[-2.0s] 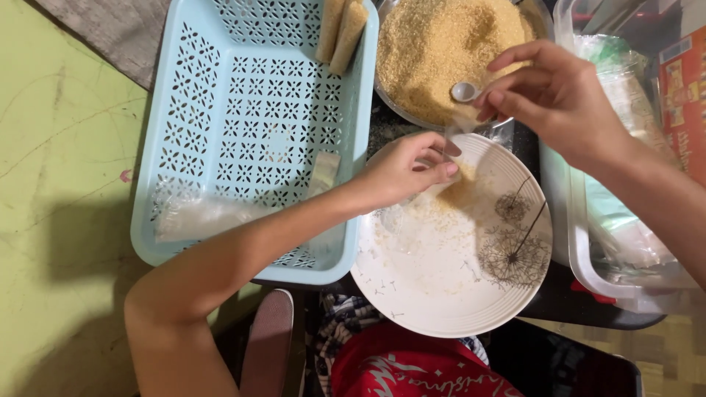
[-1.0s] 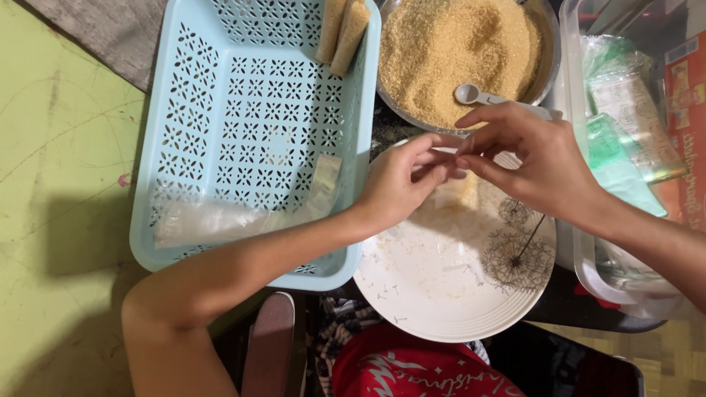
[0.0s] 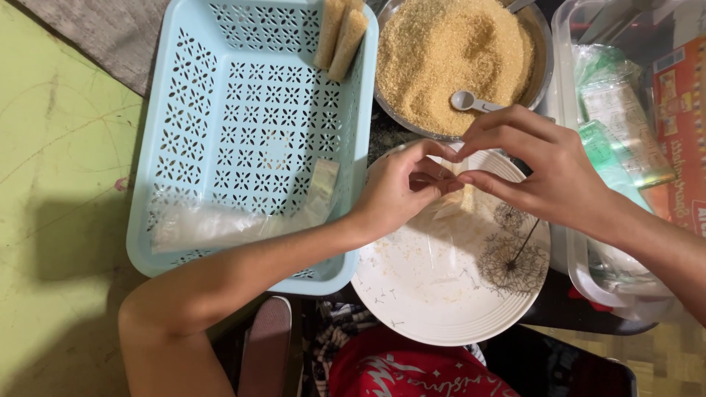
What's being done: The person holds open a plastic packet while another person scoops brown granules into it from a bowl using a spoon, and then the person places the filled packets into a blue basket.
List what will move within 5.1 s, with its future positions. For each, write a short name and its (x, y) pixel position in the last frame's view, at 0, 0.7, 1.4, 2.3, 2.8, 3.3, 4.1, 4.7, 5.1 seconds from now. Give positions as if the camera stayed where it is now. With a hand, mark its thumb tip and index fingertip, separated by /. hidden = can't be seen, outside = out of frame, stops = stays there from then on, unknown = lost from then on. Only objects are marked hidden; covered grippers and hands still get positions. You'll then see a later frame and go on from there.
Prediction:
small grey measuring spoon: (488, 107) (489, 107) (475, 58) (473, 31) (478, 40) (481, 87) (508, 124) (502, 136) (496, 140)
narrow clear plastic packet: (456, 176) (456, 191) (460, 190) (464, 190) (458, 184) stops
left hand: (458, 188)/(457, 162) (461, 200)/(460, 181) (463, 203)/(462, 184) (465, 202)/(465, 186) (461, 196)/(458, 181) (461, 196)/(457, 182) (459, 195)/(456, 178) stops
right hand: (462, 180)/(465, 149) (504, 117)/(509, 101) (505, 57)/(505, 58) (513, 36)/(479, 33) (511, 40)/(487, 34) (486, 101)/(479, 83) (516, 143)/(511, 123) (513, 145)/(515, 131) (512, 143)/(510, 137)

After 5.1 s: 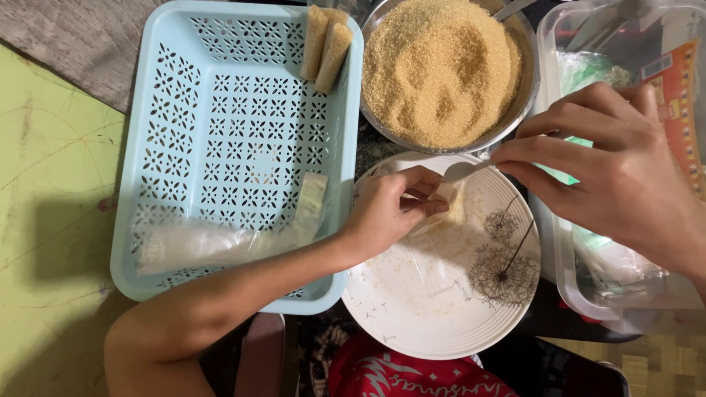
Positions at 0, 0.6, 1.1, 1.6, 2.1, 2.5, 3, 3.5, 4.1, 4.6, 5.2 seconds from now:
small grey measuring spoon: (482, 165) (479, 87) (481, 111) (488, 156) (483, 162) (478, 164) (465, 107) (489, 130) (494, 163) (483, 165) (459, 93)
right hand: (501, 159)/(499, 153) (492, 89)/(490, 76) (488, 120)/(489, 102) (495, 163)/(494, 145) (495, 154)/(498, 147) (490, 152)/(493, 150) (471, 108)/(460, 95) (498, 138)/(494, 121) (502, 164)/(500, 151) (503, 154)/(500, 154) (472, 91)/(465, 83)

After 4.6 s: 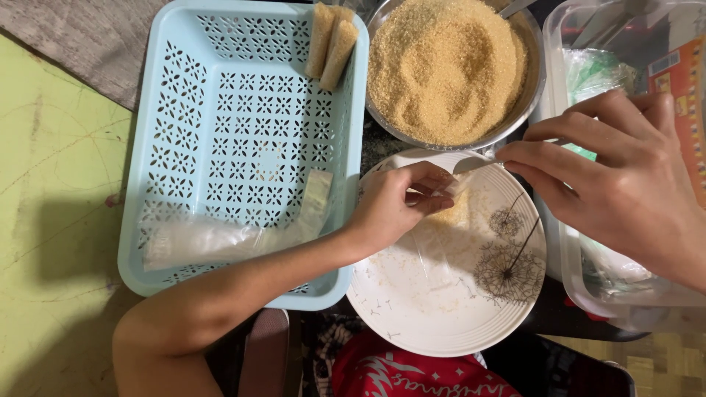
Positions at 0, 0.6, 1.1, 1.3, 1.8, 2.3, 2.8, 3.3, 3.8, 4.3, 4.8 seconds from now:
small grey measuring spoon: (489, 162) (465, 90) (484, 111) (497, 137) (496, 158) (488, 163) (460, 84) (489, 113) (498, 156) (489, 161) (477, 78)
right hand: (510, 150)/(506, 151) (477, 88)/(471, 80) (490, 120)/(487, 104) (508, 144)/(500, 124) (508, 155)/(504, 145) (518, 144)/(505, 154) (469, 80)/(465, 74) (496, 120)/(493, 106) (505, 157)/(506, 147) (503, 152)/(501, 150) (501, 75)/(486, 69)

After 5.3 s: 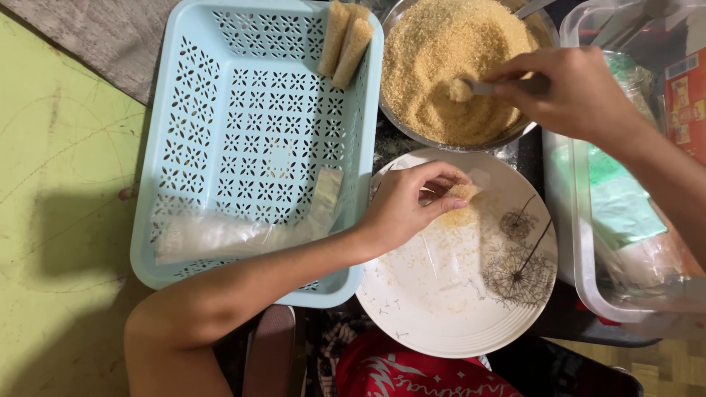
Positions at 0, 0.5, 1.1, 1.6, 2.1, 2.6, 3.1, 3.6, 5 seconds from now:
small grey measuring spoon: (488, 88) (518, 143) (509, 163) (499, 135) (483, 97) (512, 146) (505, 155) (501, 162) (512, 139)
right hand: (498, 87)/(488, 79) (531, 144)/(521, 131) (525, 153)/(524, 152) (524, 130)/(516, 127) (479, 104)/(474, 92) (524, 152)/(518, 135) (515, 155)/(511, 145) (523, 140)/(511, 151) (527, 151)/(518, 127)

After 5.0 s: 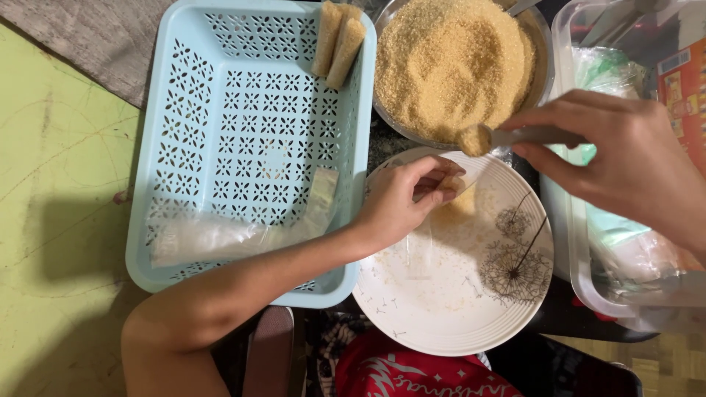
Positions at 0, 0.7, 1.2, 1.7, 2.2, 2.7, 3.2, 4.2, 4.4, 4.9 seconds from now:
small grey measuring spoon: (504, 137) (504, 159) (495, 164) (491, 113) (466, 100) (497, 139) (498, 157) (461, 99) (474, 99) (504, 153)
right hand: (520, 149)/(511, 125) (521, 150)/(507, 148) (526, 151)/(509, 151) (520, 107)/(503, 105) (473, 106)/(466, 94) (511, 144)/(498, 125) (503, 153)/(505, 146) (469, 95)/(462, 90) (488, 99)/(479, 97) (515, 153)/(505, 137)

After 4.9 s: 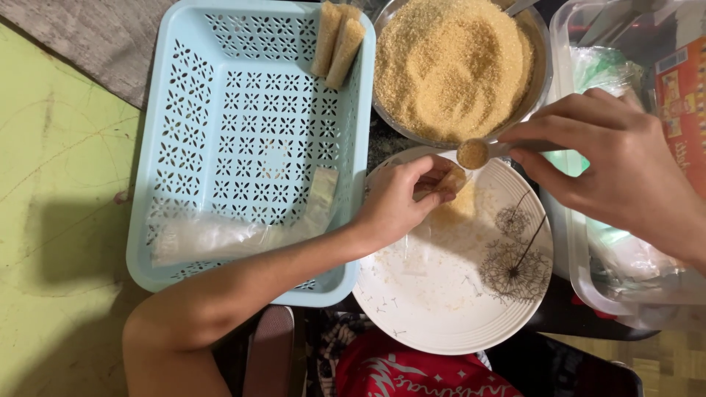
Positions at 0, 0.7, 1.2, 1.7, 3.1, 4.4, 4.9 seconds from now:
small grey measuring spoon: (500, 149) (484, 163) (476, 97) (463, 100) stops
narrow clear plastic packet: (450, 183) (449, 183) (449, 176) (449, 173) (450, 152) hidden hidden
left hand: (451, 197)/(457, 171) (456, 197)/(458, 179) (454, 192)/(457, 171) (456, 189)/(461, 167) (455, 192)/(463, 172) (455, 236)/(449, 207) (451, 232)/(459, 217)
right hand: (512, 151)/(502, 135) (511, 144)/(499, 151) (488, 97)/(485, 86) (471, 165)/(466, 155) (456, 158)/(456, 105) unknown

